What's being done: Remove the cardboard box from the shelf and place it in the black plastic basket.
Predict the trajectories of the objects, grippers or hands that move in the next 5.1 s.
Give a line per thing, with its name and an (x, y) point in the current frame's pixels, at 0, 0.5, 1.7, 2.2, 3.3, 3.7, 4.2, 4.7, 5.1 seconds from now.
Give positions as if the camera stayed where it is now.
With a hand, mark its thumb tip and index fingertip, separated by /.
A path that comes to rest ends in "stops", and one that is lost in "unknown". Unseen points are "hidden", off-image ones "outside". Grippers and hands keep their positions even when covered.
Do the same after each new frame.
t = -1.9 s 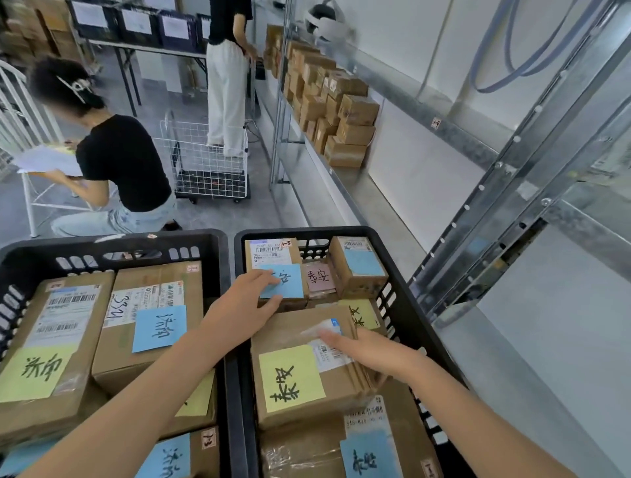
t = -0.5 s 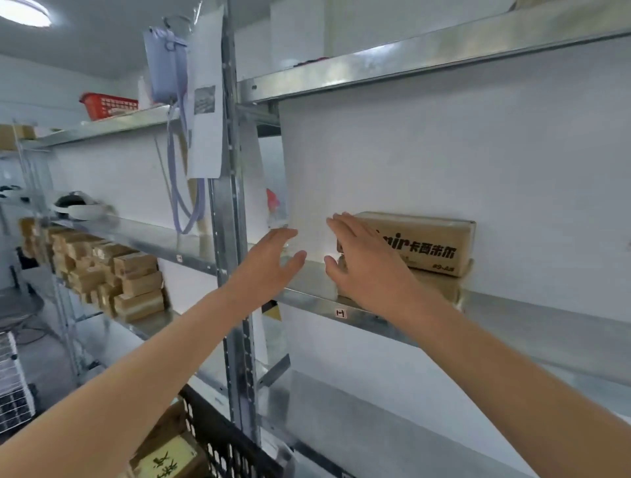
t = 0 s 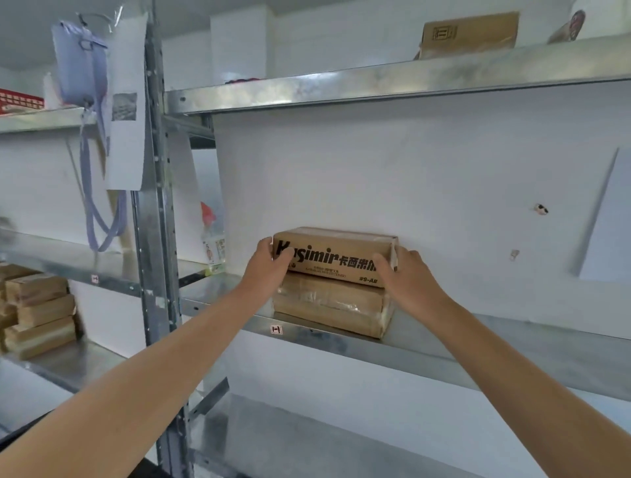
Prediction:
Kasimir cardboard box with blue note: (335, 255) (314, 244) (133, 441) (143, 460) outside hidden hidden hidden hidden
left hand: (290, 247)/(280, 238) (241, 239)/(236, 242) outside outside outside unknown
right hand: (374, 254)/(384, 256) (372, 240)/(378, 254) (228, 372)/(211, 403) (216, 417)/(226, 393) outside unknown

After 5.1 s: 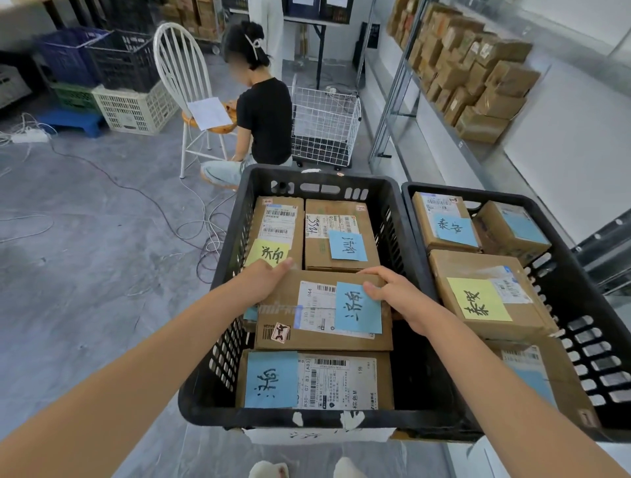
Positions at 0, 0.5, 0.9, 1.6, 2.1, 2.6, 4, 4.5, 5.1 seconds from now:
Kasimir cardboard box with blue note: (323, 309) (324, 311) (325, 309) (335, 309) (330, 311) (337, 304) (328, 354) (333, 354) (306, 240)
left hand: (291, 257)/(282, 286) (298, 260)/(287, 277) (314, 281)/(277, 274) (271, 284)/(284, 253) (277, 268)/(291, 248) (257, 263)/(281, 252) (257, 255)/(270, 257) (273, 269)/(278, 245) (247, 233)/(251, 220)
right hand: (363, 284)/(358, 276) (344, 290)/(360, 278) (348, 295)/(370, 282) (326, 353)/(323, 266) (325, 355)/(317, 268) (334, 341)/(304, 261) (291, 391)/(289, 297) (332, 366)/(324, 312) (315, 218)/(325, 232)

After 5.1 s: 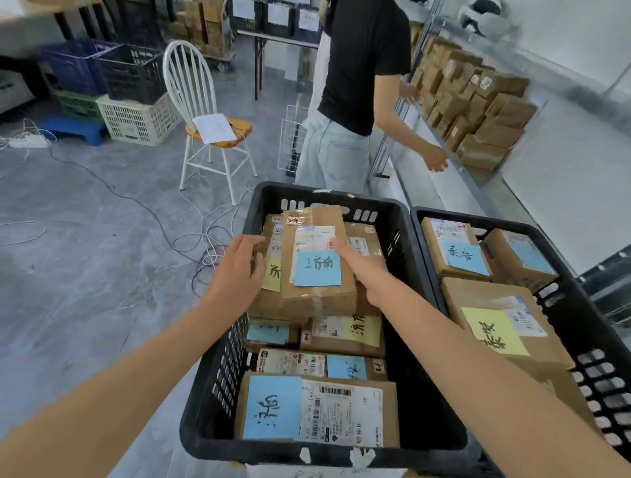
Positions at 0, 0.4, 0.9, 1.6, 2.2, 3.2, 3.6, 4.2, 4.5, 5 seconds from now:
Kasimir cardboard box with blue note: (315, 261) (287, 244) (283, 240) stops
cardboard box with red print and yellow note: hidden hidden outside outside outside (513, 251) (513, 267) (545, 278) (457, 271) (326, 322)
left hand: (259, 254)/(263, 241) (274, 262)/(271, 240) (466, 203)/(468, 180) outside outside (502, 287)/(514, 280) (532, 267)/(524, 267) (586, 290)/(546, 282) (458, 284)/(449, 272) (287, 307)/(284, 327)
right hand: (328, 241)/(336, 254) (297, 242)/(316, 247) (524, 218)/(535, 186) unknown

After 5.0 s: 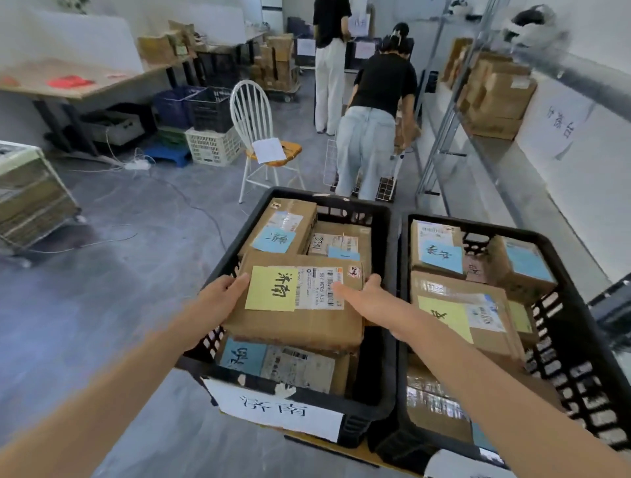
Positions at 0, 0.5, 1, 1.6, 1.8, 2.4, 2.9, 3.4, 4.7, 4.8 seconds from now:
cardboard box with red print and yellow note: (298, 299) (322, 286) (349, 243) (344, 244) (337, 244) stops
long cardboard box with blue note and large shipping label: (281, 366) (281, 366) (281, 366) (281, 366) (281, 366) (285, 348) (281, 362) (287, 336) (284, 311) (282, 312)
left hand: (248, 271)/(250, 289) (274, 275)/(264, 282) (312, 259)/(309, 277) (294, 267)/(290, 275) (276, 337)/(294, 310) (257, 358)/(277, 321) (246, 379)/(277, 326) (271, 316)/(278, 310) (267, 325)/(282, 278) (264, 326)/(281, 279)
right hand: (334, 277)/(372, 271) (342, 262)/(358, 257) (348, 206)/(351, 192) (340, 230)/(367, 214) (333, 231)/(355, 216) (296, 299)/(299, 286) (297, 389)/(307, 330) (315, 326)/(312, 313) (314, 336)/(318, 281) (312, 340)/(316, 285)

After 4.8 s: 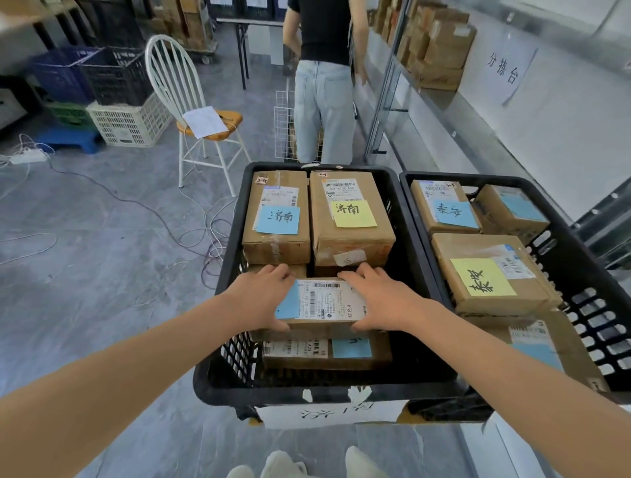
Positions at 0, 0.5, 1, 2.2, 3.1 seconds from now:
long cardboard box with blue note and large shipping label: (315, 306) (318, 326) (320, 331) hidden (354, 302)
small cardboard box with blue note: (512, 212) (512, 212) (512, 212) (527, 203) (512, 205)
left hand: (294, 325)/(298, 269) (287, 353)/(298, 292) (333, 325)/(325, 267) (476, 203)/(461, 185) (504, 211)/(487, 193)
right hand: (349, 327)/(337, 267) (351, 350)/(329, 283) (353, 319)/(353, 269) (517, 199)/(540, 197) (528, 217)/(518, 220)

